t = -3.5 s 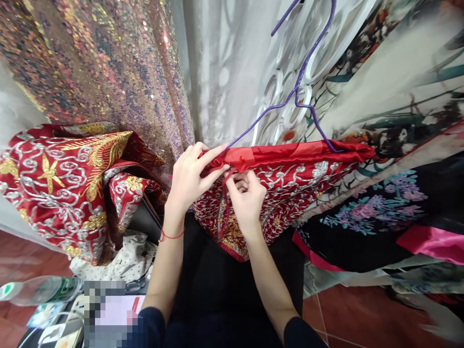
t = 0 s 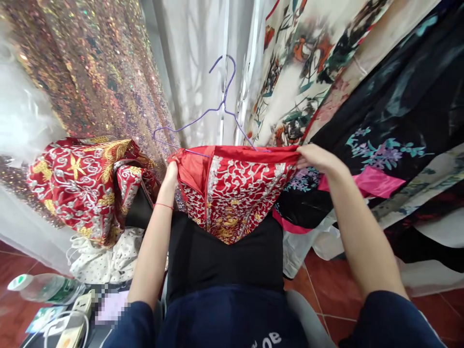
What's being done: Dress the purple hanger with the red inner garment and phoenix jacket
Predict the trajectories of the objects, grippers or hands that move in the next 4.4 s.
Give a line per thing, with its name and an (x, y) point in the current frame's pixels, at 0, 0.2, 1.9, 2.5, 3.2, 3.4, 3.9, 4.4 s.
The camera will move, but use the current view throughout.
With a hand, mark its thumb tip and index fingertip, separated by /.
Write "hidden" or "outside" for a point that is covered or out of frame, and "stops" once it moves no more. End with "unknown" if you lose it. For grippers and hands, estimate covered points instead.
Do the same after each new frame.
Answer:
red embroidered inner garment: (233, 189) (236, 191) (199, 168) (124, 131) (90, 201) (100, 203) (95, 193) (92, 196)

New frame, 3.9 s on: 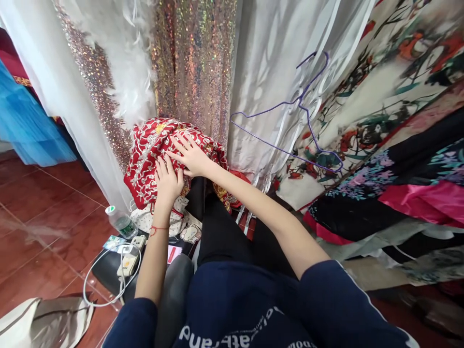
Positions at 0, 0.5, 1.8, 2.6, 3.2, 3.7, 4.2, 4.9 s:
red embroidered inner garment: (173, 155) (176, 155) (212, 134) (259, 182) (276, 177) (276, 179) (280, 175) (286, 164)
left hand: (182, 171)/(167, 156) (186, 192)/(178, 196) (197, 166)/(189, 147) (257, 157)/(243, 148) (257, 141)/(257, 137) (258, 134)/(257, 133) (255, 141)/(252, 136) (256, 145)/(251, 137)
right hand: (184, 169)/(168, 151) (153, 176)/(141, 171) unknown

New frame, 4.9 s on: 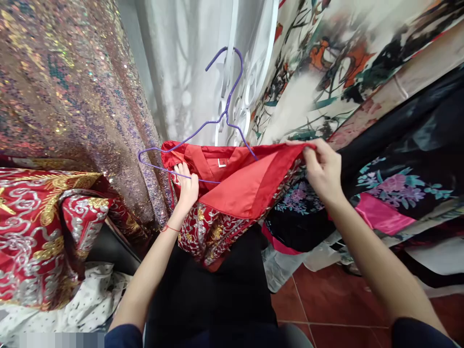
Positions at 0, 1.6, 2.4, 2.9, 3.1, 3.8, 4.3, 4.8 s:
red embroidered inner garment: (228, 198) (208, 211) (202, 208) (195, 205) (197, 205) (212, 203) (213, 204) (214, 208)
left hand: (193, 174)/(187, 161) (136, 158)/(139, 161) (128, 141)/(125, 157) unknown
right hand: (304, 146)/(289, 146) (244, 153)/(248, 160) (252, 157)/(252, 162) (248, 160)/(250, 165) (261, 158)/(256, 160) (218, 178)/(211, 178) (194, 157)/(197, 157) (205, 162)/(202, 160)

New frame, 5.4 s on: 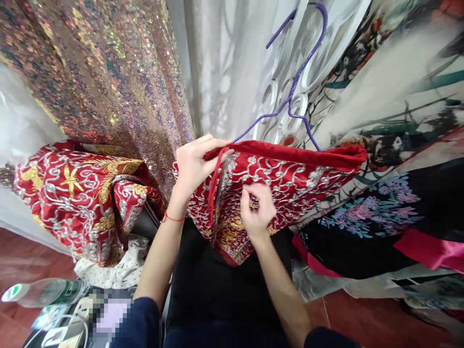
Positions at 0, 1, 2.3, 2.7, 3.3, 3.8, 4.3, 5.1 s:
red embroidered inner garment: (254, 184) (258, 193) (266, 192) (257, 189) (256, 195) (257, 191) stops
left hand: (232, 149)/(232, 145) (232, 152)/(231, 146) (229, 148)/(230, 142) (207, 194)/(201, 188) (216, 199)/(218, 204) (216, 197)/(217, 204) (218, 180)/(221, 178) (222, 184)/(231, 180)
right hand: (239, 190)/(235, 187) (213, 205)/(210, 213) (218, 184)/(214, 198) (214, 188)/(212, 201) (212, 168)/(211, 184) (216, 154)/(214, 174) (218, 184)/(212, 189) (215, 196)/(206, 194)

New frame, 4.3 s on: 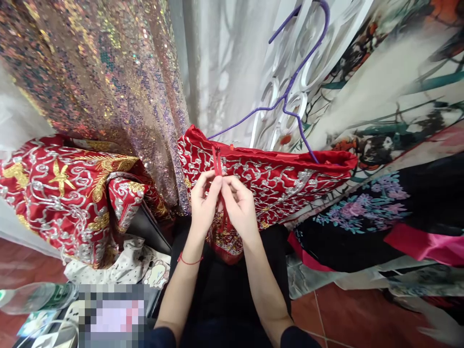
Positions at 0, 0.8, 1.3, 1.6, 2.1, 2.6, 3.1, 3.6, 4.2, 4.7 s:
left hand: (219, 178)/(222, 175) (223, 182)/(232, 177) (214, 169)/(215, 167) (201, 172)/(199, 175) (190, 181)/(190, 185) (197, 179)/(197, 180) (202, 162)/(199, 154) (210, 159)/(211, 164) (180, 151)/(182, 148) (227, 184)/(220, 183)
right hand: (220, 182)/(213, 187) (216, 194)/(207, 192) (218, 193)/(216, 187) (207, 221)/(205, 224) (207, 173)/(198, 167) (217, 181)/(209, 178) (236, 171)/(229, 176) (215, 163)/(213, 165) (223, 175)/(219, 173) (221, 176)/(212, 177)

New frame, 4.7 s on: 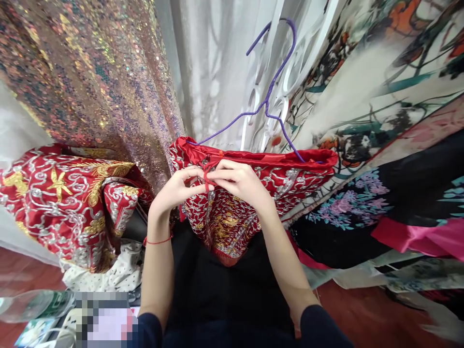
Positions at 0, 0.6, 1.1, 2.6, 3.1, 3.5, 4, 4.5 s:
red embroidered inner garment: (243, 198) (240, 196) (241, 196) (241, 198) (240, 206) (239, 205) (228, 215) (228, 215)
red and gold phoenix jacket: (71, 203) (71, 203) (71, 203) (71, 203) (71, 203) (71, 203) (80, 212) (82, 220)
left hand: (216, 186)/(210, 186) (189, 156)/(189, 158) (193, 163)/(188, 159) (180, 155)/(183, 159) (193, 179)/(191, 165) (173, 220)/(175, 205) (115, 232)/(126, 233) (109, 248)/(112, 236)
right hand: (211, 179)/(202, 180) (235, 162)/(229, 162) (233, 171)/(231, 169) (237, 166)/(233, 166) (230, 171)/(226, 166) (231, 158)/(233, 148) (99, 242)/(83, 242) (69, 235)/(72, 228)

